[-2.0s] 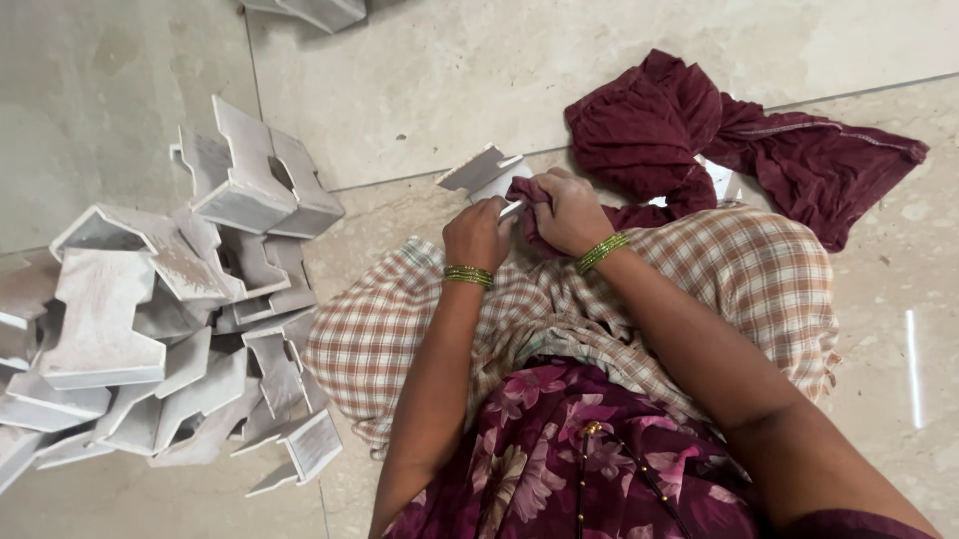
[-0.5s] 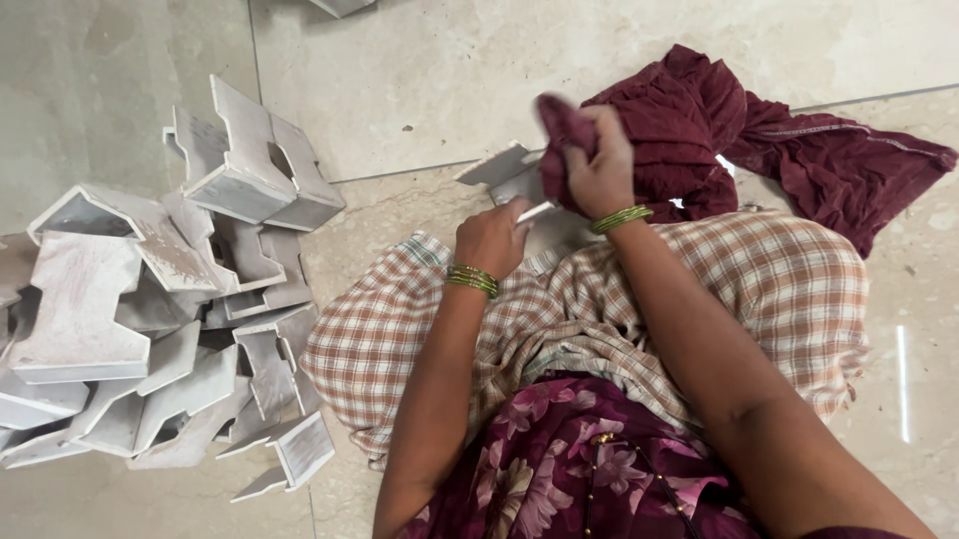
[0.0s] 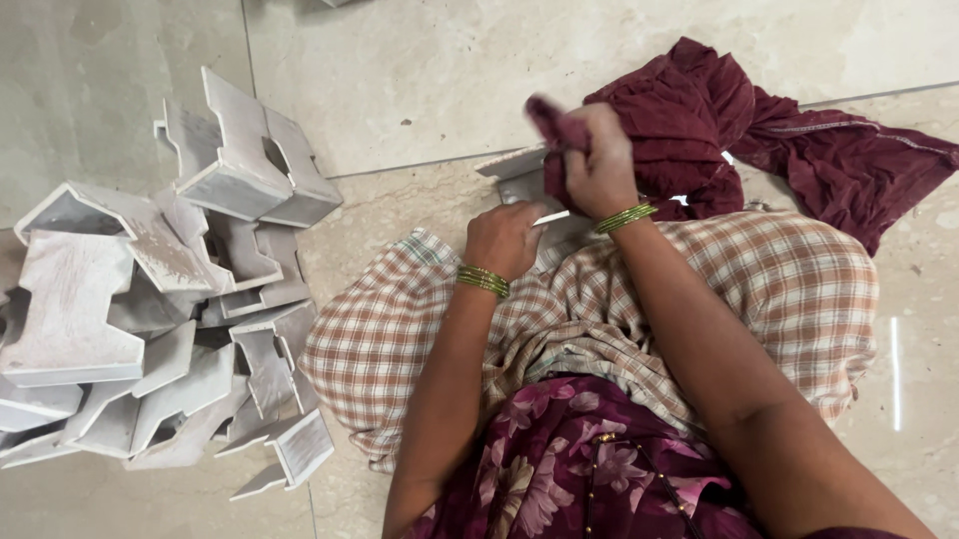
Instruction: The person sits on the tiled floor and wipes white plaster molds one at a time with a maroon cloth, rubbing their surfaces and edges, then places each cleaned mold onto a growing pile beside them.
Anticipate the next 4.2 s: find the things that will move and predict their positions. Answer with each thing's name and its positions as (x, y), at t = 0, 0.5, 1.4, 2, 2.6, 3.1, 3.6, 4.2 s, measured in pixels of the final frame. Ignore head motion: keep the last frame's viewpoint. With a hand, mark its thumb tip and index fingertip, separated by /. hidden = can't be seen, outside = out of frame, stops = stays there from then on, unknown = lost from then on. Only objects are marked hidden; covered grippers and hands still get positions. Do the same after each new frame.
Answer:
maroon cloth: (686, 127) (692, 125) (692, 123) (680, 112) (665, 112) (691, 111) (702, 121) (690, 117)
white U-shaped plaster mold: (524, 183) (532, 181) (521, 171) (528, 162) (528, 158) (525, 156) (512, 169) (449, 185)
left hand: (543, 224)/(543, 218) (543, 222)/(546, 211) (547, 209)/(543, 197) (558, 188)/(561, 160) (555, 182)/(563, 157) (561, 178)/(566, 159) (552, 182)/(535, 155) (481, 164)/(493, 141)
right hand: (577, 144)/(575, 124) (595, 130)/(585, 116) (576, 158)/(569, 158) (609, 176)/(604, 164) (616, 172)/(601, 150) (591, 154)/(603, 130) (582, 134)/(589, 112) (498, 171)/(492, 150)

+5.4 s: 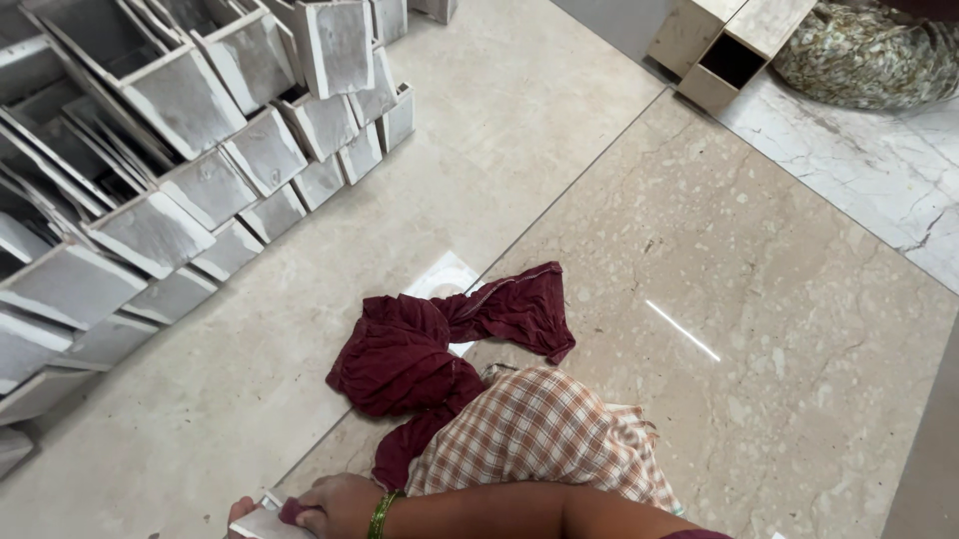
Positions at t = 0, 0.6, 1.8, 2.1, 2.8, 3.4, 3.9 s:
white U-shaped plaster mold: (267, 521) (261, 538) outside outside outside outside (250, 536)
left hand: (231, 494)/(228, 476) (239, 537)/(243, 497) (254, 517)/(255, 480) (255, 516)/(255, 480) (250, 533)/(255, 494) (271, 505)/(250, 487) (290, 512)/(254, 513)
right hand: (282, 525)/(281, 511) (292, 530)/(279, 517) (300, 518)/(286, 505) (301, 516)/(284, 503) (294, 525)/(271, 511) (300, 519)/(290, 510) (370, 393)/(345, 388)

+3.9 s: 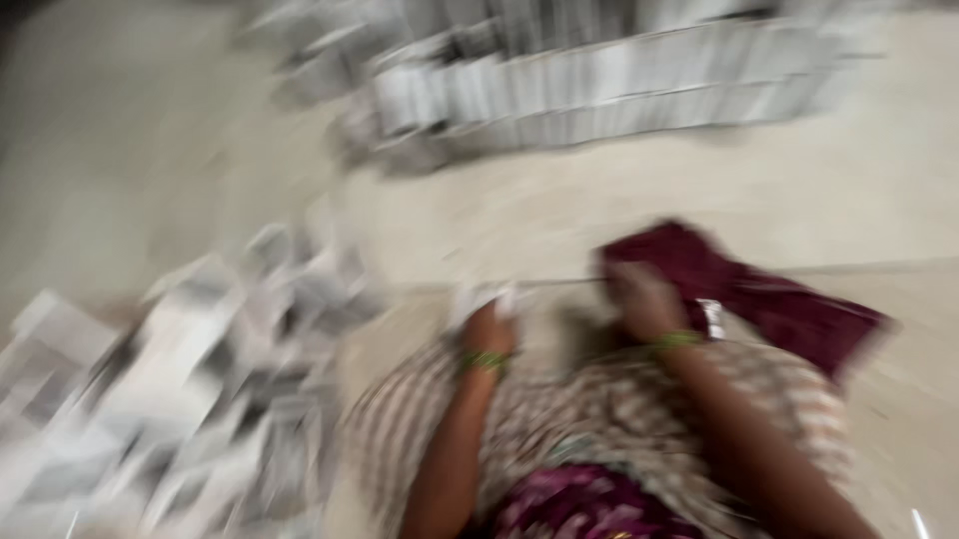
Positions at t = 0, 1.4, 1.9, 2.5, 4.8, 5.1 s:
maroon cloth: (697, 281) (626, 273) (654, 277) (675, 267) hidden (669, 282)
white U-shaped plaster mold: (487, 305) (301, 492) (340, 393) (345, 356) hidden hidden
left hand: (515, 313)/(496, 297) outside/(323, 528) (376, 404)/(368, 387) (380, 356)/(350, 339) (706, 29)/(687, 8) (715, 26)/(692, 13)
right hand: (625, 282)/(612, 265) (622, 278)/(616, 267) (580, 304)/(570, 284) (594, 273)/(592, 257) unknown

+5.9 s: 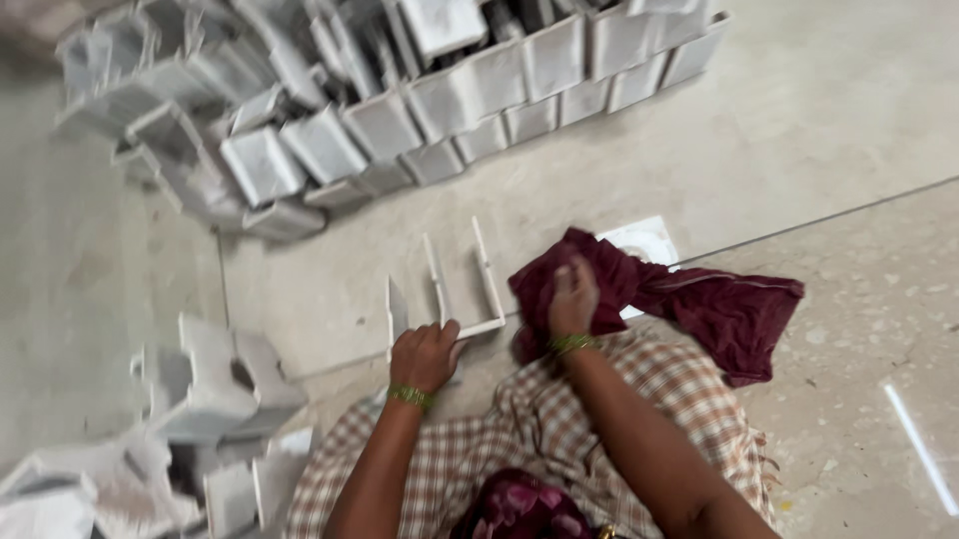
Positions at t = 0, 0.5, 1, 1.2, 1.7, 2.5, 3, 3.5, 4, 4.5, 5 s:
maroon cloth: (607, 284) (584, 290) (607, 295) (570, 300) (576, 299) (590, 286) (588, 278) (592, 276) stops
white U-shaped plaster mold: (468, 287) (472, 300) (469, 305) (487, 297) (478, 323) (492, 305) (492, 322) stops
white U-shaped plaster mold: (415, 302) (409, 316) (372, 322) stops
left hand: (465, 338)/(452, 328) (462, 353)/(449, 318) (431, 330)/(423, 288) (489, 357)/(494, 309) (461, 337)/(456, 315) (498, 367)/(425, 314) (517, 356)/(437, 311) (513, 362)/(433, 316) stops
right hand: (562, 259)/(570, 248) (612, 252)/(613, 231) (698, 201)/(697, 165) (567, 264)/(559, 243) (578, 245)/(575, 226) (499, 344)/(483, 326) (494, 289)/(490, 278) (498, 288)/(494, 280) (502, 285)/(505, 278) stops

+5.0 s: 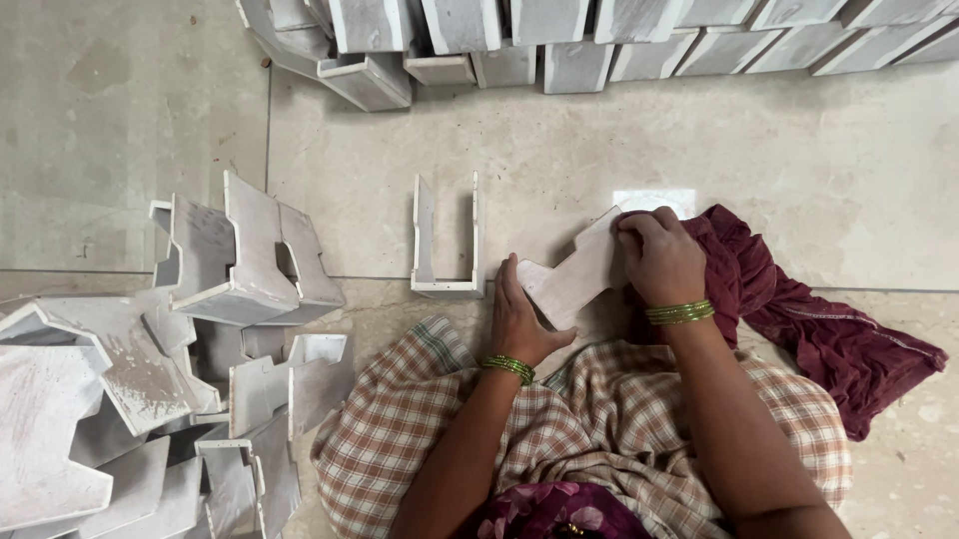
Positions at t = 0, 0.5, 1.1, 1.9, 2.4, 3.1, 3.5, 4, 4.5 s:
maroon cloth: (737, 273) (739, 276) (736, 276) (715, 275) (710, 278) (713, 275) (720, 271) (704, 277) (754, 276)
white U-shaped plaster mold: (577, 273) (579, 275) (578, 276) (595, 268) (599, 263) (597, 269) (583, 283) (605, 266) (595, 265)
right hand: (609, 241)/(610, 233) (620, 231)/(620, 219) (613, 238)/(610, 225) (578, 315)/(575, 309) (550, 303)/(542, 292) (570, 267)/(557, 261) (609, 231)/(603, 227) (546, 300)/(536, 286) (661, 257)/(654, 253)

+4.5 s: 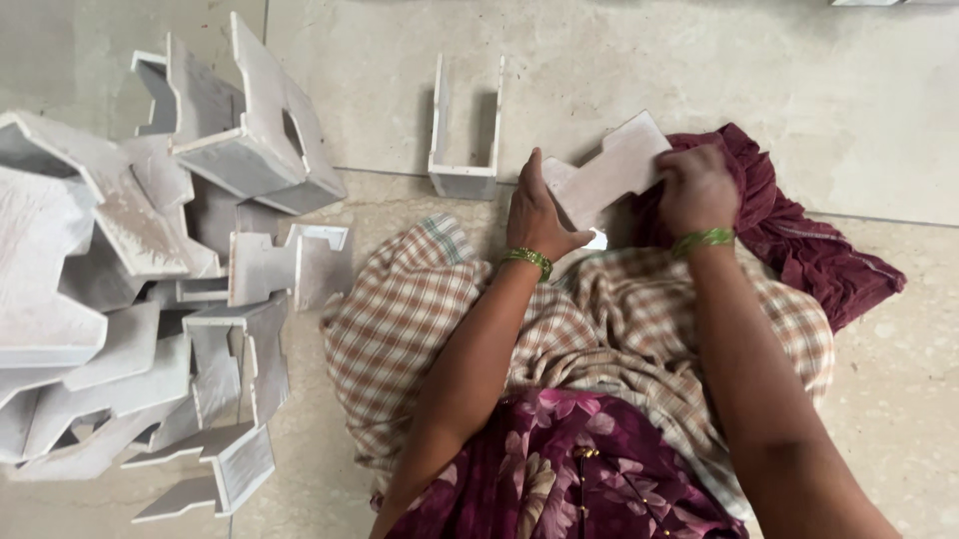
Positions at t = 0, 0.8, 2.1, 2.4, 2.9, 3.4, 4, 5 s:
maroon cloth: (752, 195) (724, 193) (766, 175) (751, 164) (750, 168) (763, 185) (772, 199) (747, 166)
white U-shaped plaster mold: (607, 172) (585, 191) (565, 186) (573, 186) (569, 195) (569, 195) (571, 193) (558, 204)
left hand: (591, 234)/(530, 147) (577, 226)/(513, 171) (574, 239)/(560, 215) (578, 241)/(570, 215) (560, 293)/(554, 269) (537, 303)/(525, 277) (530, 273)/(528, 230) (562, 249)/(491, 205)
right hand: (666, 175)/(661, 171) (704, 172)/(710, 160) (721, 171)/(759, 133) (659, 202)/(679, 153) (653, 208)/(648, 177) (659, 196)/(654, 157) (673, 155)/(679, 119) (592, 196)/(595, 173)

